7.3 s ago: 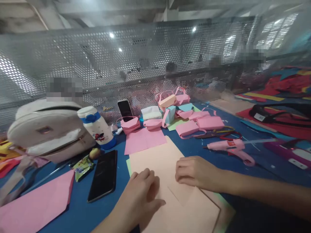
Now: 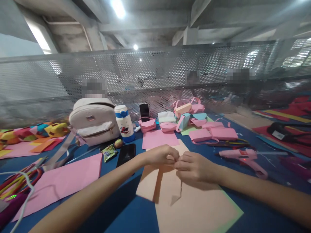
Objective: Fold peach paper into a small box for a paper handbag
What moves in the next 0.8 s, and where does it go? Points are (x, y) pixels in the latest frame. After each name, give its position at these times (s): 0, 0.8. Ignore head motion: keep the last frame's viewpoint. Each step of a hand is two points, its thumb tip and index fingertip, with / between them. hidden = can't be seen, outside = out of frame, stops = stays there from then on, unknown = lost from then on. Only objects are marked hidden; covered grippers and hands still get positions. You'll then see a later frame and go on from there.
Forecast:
folded peach paper box: (160, 181) (170, 172)
left hand: (178, 164)/(178, 168) (181, 223)/(176, 186)
right hand: (179, 169)/(179, 173) (181, 176)/(185, 178)

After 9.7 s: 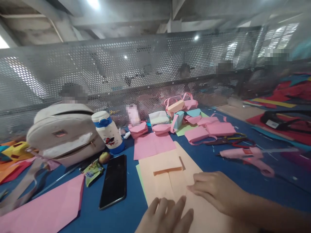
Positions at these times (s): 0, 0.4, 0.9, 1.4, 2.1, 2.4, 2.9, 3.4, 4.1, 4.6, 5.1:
right hand: (194, 190)/(193, 197) (199, 189)/(195, 194) (191, 210)/(186, 208) (191, 212)/(180, 203) (193, 203)/(190, 202) (200, 218)/(188, 207) (197, 208)/(185, 201) (196, 194)/(185, 192) unknown

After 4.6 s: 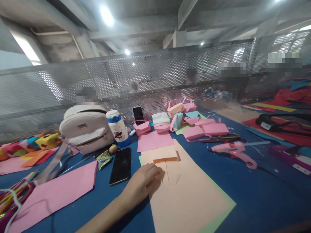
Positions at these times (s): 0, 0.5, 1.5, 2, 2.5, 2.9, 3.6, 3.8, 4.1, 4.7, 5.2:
folded peach paper box: (167, 167) (164, 160) (165, 165) (164, 166) (162, 164) (160, 159) (152, 167) (153, 168) (153, 169) (153, 171) (154, 171)
left hand: (158, 177)/(161, 179) (153, 162)/(160, 168) unknown

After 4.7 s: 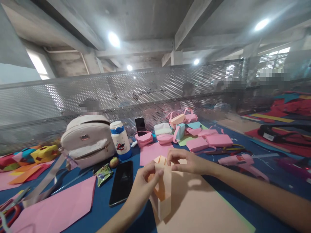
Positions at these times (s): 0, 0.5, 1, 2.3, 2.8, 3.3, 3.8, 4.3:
folded peach paper box: (162, 188) (163, 188) (161, 187) (157, 188) (152, 182) (149, 186) (151, 185) (152, 185)
left hand: (165, 170)/(163, 180) (165, 171)/(163, 181) (168, 175)/(164, 177) (164, 178)/(162, 173) (159, 163)/(156, 156) (161, 171)/(157, 156) (161, 177)/(161, 160) (159, 180)/(160, 157)
right hand: (169, 169)/(170, 169) (169, 169)/(172, 172) (168, 172)/(167, 172) (166, 169)/(164, 166) (165, 169)/(167, 168) (164, 174)/(166, 174) (164, 179)/(162, 178) (165, 181)/(163, 180)

